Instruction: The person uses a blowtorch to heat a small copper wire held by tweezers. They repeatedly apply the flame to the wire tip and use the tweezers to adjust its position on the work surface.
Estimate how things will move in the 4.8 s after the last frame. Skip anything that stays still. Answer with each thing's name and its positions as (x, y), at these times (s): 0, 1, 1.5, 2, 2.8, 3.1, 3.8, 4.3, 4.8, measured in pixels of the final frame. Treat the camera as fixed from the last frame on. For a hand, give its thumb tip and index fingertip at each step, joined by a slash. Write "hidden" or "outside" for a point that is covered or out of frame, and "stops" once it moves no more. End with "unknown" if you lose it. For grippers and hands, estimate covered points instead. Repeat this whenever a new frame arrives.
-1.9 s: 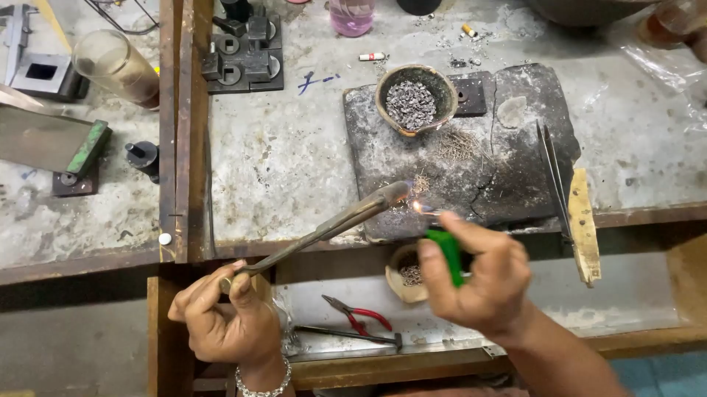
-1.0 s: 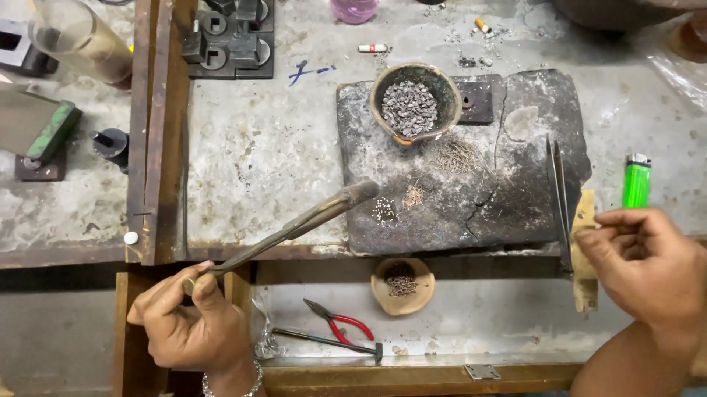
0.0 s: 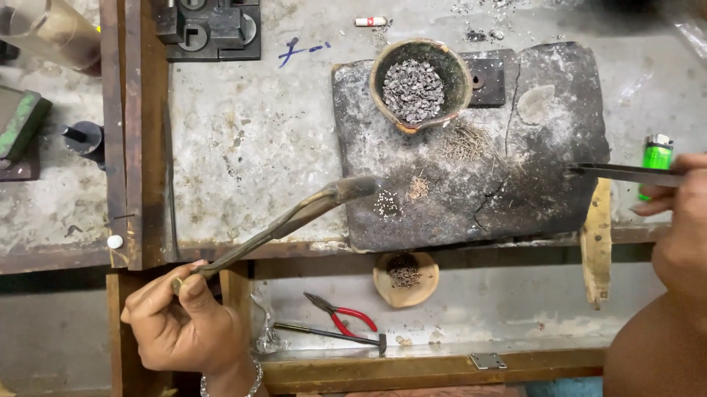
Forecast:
brass blowtorch: (276, 230) (266, 224) (262, 222) (260, 221) (269, 224) (282, 228) (276, 191) (312, 221) (313, 227)
long steel tweezers: (646, 175) (600, 130) (547, 73) (537, 64) (609, 184) (571, 226) (584, 250) (532, 247) (524, 239)
left hand: (187, 275)/(183, 272) (178, 273)/(175, 271) (176, 270)/(178, 270) (171, 270)/(175, 270) (183, 272)/(177, 273) (197, 267)/(196, 268) (177, 240)/(164, 244) (214, 237)/(208, 248) (218, 237)/(205, 249)
right hand: (687, 178)/(667, 163) (547, 124)/(601, 107) (498, 73)/(554, 57) (495, 63)/(546, 52) (570, 169)/(626, 167) (544, 218)/(589, 220) (544, 249)/(573, 253) (505, 256)/(533, 260) (510, 248)/(542, 251)

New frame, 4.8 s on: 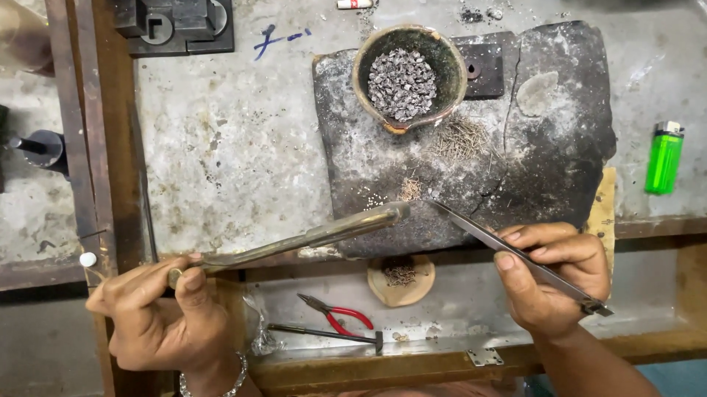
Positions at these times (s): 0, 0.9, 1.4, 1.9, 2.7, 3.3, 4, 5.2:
brass blowtorch: (296, 241) (308, 248) (314, 250) (316, 250) (313, 253) (304, 251) (319, 256) (284, 253)
long steel tweezers: (519, 257) (525, 271) (524, 276) (524, 276) (523, 278) (520, 274) (528, 279) (537, 284)
left hand: (191, 261)/(180, 273) (201, 262)/(193, 266) (210, 262)/(203, 261) (210, 263)/(207, 261) (207, 269)/(202, 264) (195, 269)/(191, 264) (211, 266)/(208, 265) (174, 286)/(167, 281)
right hand: (505, 256)/(539, 259) (511, 275)/(544, 266) (508, 281)/(537, 276) (508, 281)/(537, 277) (507, 283)/(537, 277) (504, 283)/(535, 274) (506, 284)/(543, 279) (515, 290)/(540, 287)

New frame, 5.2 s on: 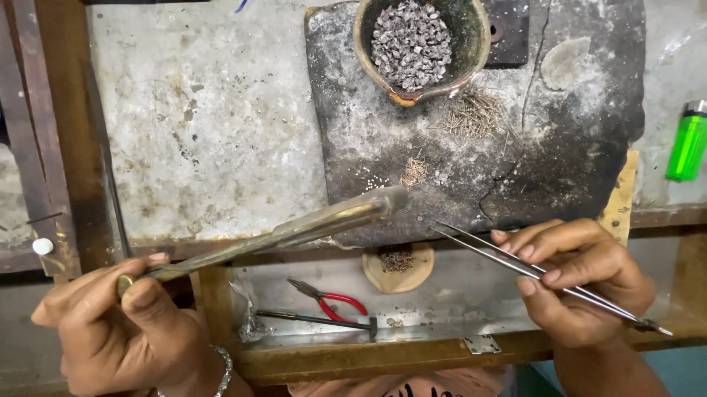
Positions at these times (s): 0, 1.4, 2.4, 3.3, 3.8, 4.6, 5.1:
brass blowtorch: (270, 240) (251, 247) (270, 246) (288, 251) (304, 249) (297, 252) (306, 254)
long steel tweezers: (550, 278) (497, 264) (555, 252) (549, 251) (542, 253) (536, 260) (537, 261)
left hand: (136, 282)/(132, 273) (114, 303)/(115, 295) (144, 296)/(136, 286) (160, 282)/(159, 276) (193, 279)/(191, 275) (183, 290)/(181, 282) (193, 284)/(194, 274)
right hand: (524, 284)/(553, 281) (474, 267)/(518, 277) (543, 249)/(575, 251) (529, 259)/(565, 260) (522, 262)/(558, 266) (518, 270)/(548, 268) (518, 271)/(547, 270)

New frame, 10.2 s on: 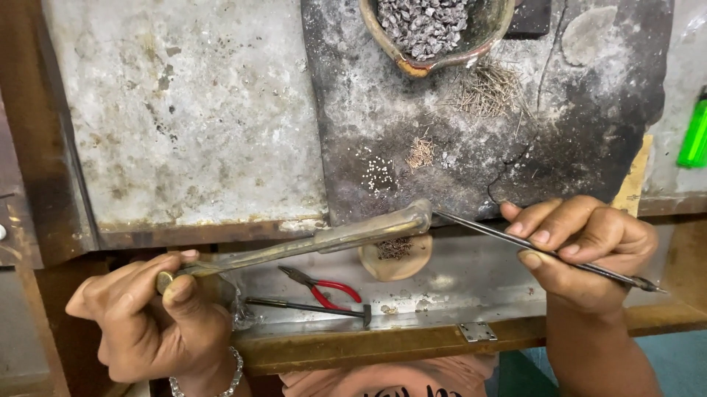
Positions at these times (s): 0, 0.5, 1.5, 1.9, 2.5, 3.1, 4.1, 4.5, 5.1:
brass blowtorch: (302, 245) (306, 246) (286, 246) (285, 245) (290, 246) (301, 249) (306, 249) (301, 248) (279, 244)
left hand: (177, 275)/(172, 267) (182, 273)/(176, 264) (159, 281)/(158, 274) (158, 283)/(156, 275) (164, 278)/(156, 273) (181, 273)/(174, 264) (186, 271)/(179, 262) (182, 272)/(174, 265) (153, 278)/(149, 268)

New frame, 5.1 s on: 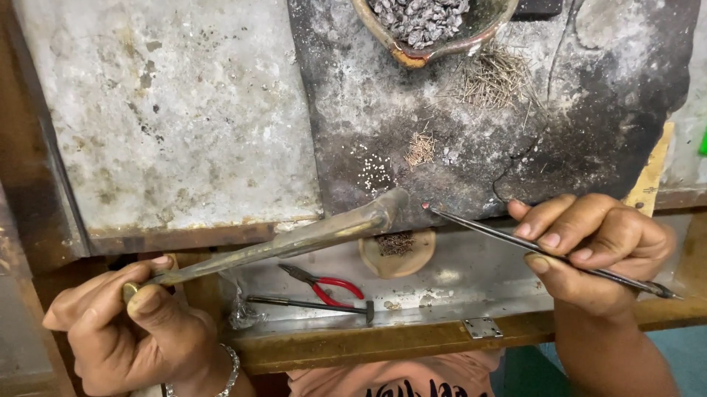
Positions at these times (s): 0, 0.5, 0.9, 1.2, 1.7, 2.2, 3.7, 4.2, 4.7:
brass blowtorch: (274, 247) (275, 249) (275, 249) (276, 251) (271, 244) (269, 240) (278, 235) (295, 235) (302, 235)
long steel tweezers: (555, 253) (551, 251) (556, 251) (579, 231) (617, 212) (645, 187) (585, 232) (556, 238) (561, 242)
left hand: (140, 289)/(140, 276) (145, 290)/(139, 275) (143, 288)/(141, 275) (140, 294)/(141, 282) (136, 291)/(136, 276) (137, 294)/(136, 280) (148, 279)/(148, 269) (168, 270)/(164, 260) (175, 270)/(172, 261)
right hand: (540, 261)/(582, 265) (534, 261)/(577, 265) (539, 262)/(580, 257) (561, 234)/(604, 227) (605, 215)/(660, 213) (629, 182)/(668, 187) (558, 230)/(626, 229) (531, 246)/(599, 229) (533, 244)/(603, 234)

